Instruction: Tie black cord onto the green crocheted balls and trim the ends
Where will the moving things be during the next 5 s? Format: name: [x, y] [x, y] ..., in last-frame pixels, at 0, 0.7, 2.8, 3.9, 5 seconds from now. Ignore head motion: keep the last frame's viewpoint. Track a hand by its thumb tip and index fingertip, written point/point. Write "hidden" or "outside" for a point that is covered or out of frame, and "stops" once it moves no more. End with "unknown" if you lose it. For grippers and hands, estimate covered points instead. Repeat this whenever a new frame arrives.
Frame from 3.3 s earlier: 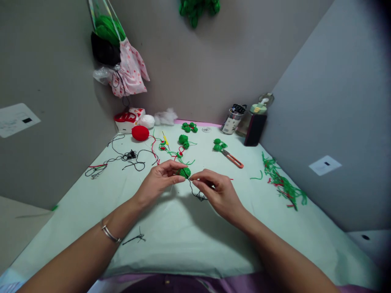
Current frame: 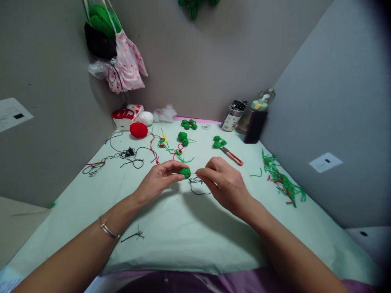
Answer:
green crocheted ball: [185, 173] [186, 175] [172, 158] [178, 163] [181, 168]
black cord threaded on a needle: [198, 188] [196, 188] [207, 236] [185, 200] [185, 201]
left hand: [186, 176]/[188, 169] [186, 180]/[188, 171] [175, 165]/[173, 151] [181, 168]/[181, 158] [183, 172]/[177, 167]
right hand: [204, 172]/[199, 178] [193, 175]/[193, 178] [257, 158]/[247, 156] [188, 173]/[188, 177] [186, 176]/[186, 182]

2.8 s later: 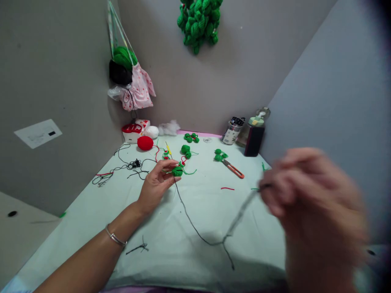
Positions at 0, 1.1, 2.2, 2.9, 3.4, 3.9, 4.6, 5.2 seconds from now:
green crocheted ball: [177, 171] [183, 175] [186, 180] [186, 180] [183, 175] [188, 184] [192, 193] [191, 190]
black cord threaded on a needle: [211, 243] [190, 211] [190, 212] [190, 212] [190, 212] [189, 209] [191, 211] [193, 209]
left hand: [180, 177]/[178, 165] [185, 181]/[185, 170] [188, 184]/[182, 180] [189, 184]/[186, 179] [186, 180]/[183, 174] [191, 188]/[191, 180] [194, 195]/[195, 189] [196, 197]/[196, 192]
right hand: [252, 173]/[244, 172] [192, 185]/[192, 189] [190, 188]/[190, 194] [191, 188]/[189, 194] [190, 187]/[190, 192] [195, 180]/[192, 182] [216, 164]/[215, 168] [201, 179]/[202, 184]

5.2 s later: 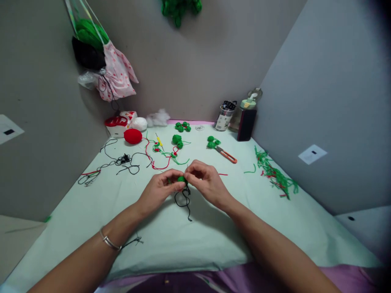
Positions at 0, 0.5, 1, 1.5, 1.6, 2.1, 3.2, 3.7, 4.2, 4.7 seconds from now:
green crocheted ball: [181, 180] [184, 187] [182, 179] [177, 172] [177, 171] [176, 171] [176, 171] [179, 177] [181, 181] [178, 175]
black cord threaded on a needle: [184, 199] [222, 157] [246, 155] [190, 192] [191, 192] [189, 193] [186, 193] [187, 193] [192, 183] [226, 176]
left hand: [187, 186]/[187, 181] [186, 190]/[189, 185] [181, 180]/[186, 176] [176, 174]/[180, 167] [176, 174]/[179, 166] [177, 175]/[177, 166] [178, 176]/[177, 169] [182, 180]/[181, 174] [182, 185]/[183, 180] [179, 177]/[182, 172]
right hand: [191, 167]/[192, 172] [283, 97]/[289, 106] [324, 92]/[320, 101] [191, 177]/[190, 183] [190, 179]/[190, 186] [189, 182]/[190, 188] [181, 179]/[184, 175] [184, 178]/[184, 183] [217, 144]/[220, 154] [313, 105]/[305, 97]

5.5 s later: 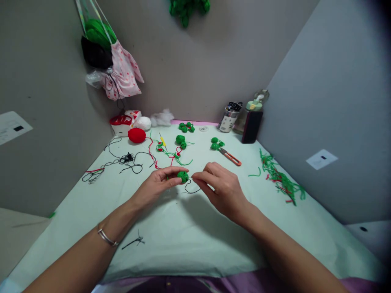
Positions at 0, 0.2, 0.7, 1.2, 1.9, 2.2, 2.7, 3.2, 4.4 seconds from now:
green crocheted ball: [183, 177] [183, 177] [186, 183] [187, 183] [185, 178] [182, 180] [169, 167] [175, 165] [177, 169]
black cord threaded on a needle: [192, 190] [191, 191] [199, 191] [199, 190] [191, 193] [188, 193] [197, 201] [214, 215] [182, 195]
left hand: [182, 179]/[187, 170] [183, 180]/[187, 172] [186, 185]/[191, 178] [187, 185]/[191, 177] [186, 179]/[188, 174] [189, 182]/[187, 180] [174, 169]/[167, 166] [178, 172]/[178, 158] [179, 173]/[176, 166]

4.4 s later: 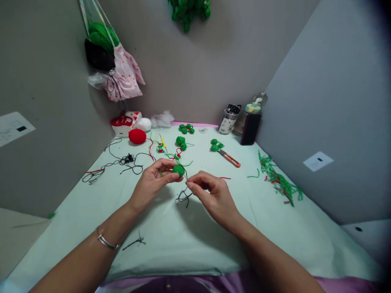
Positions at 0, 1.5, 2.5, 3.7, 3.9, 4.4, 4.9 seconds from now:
green crocheted ball: [178, 170] [181, 173] [181, 176] [181, 174] [182, 173] [182, 177] [181, 176]
black cord threaded on a needle: [184, 195] [184, 196] [181, 196] [237, 207] [203, 202] [194, 202] [192, 207]
left hand: [180, 174]/[178, 167] [180, 174]/[182, 166] [184, 180]/[183, 173] [182, 178]/[183, 171] [180, 175]/[183, 169] [185, 182]/[183, 174] [186, 184]/[184, 172]
right hand: [188, 183]/[186, 189] [187, 183]/[184, 186] [187, 181]/[191, 183] [285, 150]/[272, 153] [212, 165]/[210, 167] [190, 180]/[189, 184] [180, 190]/[180, 191]

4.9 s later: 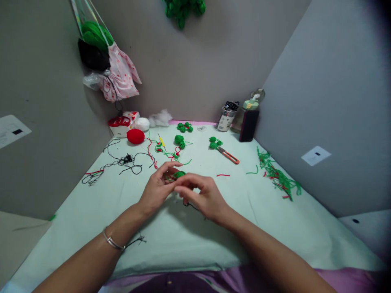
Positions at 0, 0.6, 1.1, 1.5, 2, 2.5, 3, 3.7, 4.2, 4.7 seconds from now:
black cord threaded on a needle: [191, 204] [190, 203] [192, 198] [190, 199] [191, 201] [188, 202] [186, 204] [194, 189] stops
left hand: [184, 182]/[182, 170] [182, 183]/[180, 180] [182, 176]/[177, 170] [180, 173]/[174, 168] [184, 180]/[181, 174] [181, 176]/[177, 169] [181, 177]/[175, 172] [178, 172]/[180, 164] [180, 175]/[180, 168] [180, 176]/[180, 168]
right hand: [178, 187]/[178, 189] [188, 183]/[185, 185] [196, 166]/[193, 166] [185, 176]/[189, 177] [186, 181]/[186, 184] [186, 171]/[185, 177] [178, 187]/[178, 194] [194, 177]/[188, 177] [191, 179]/[187, 182] [189, 181]/[185, 183]

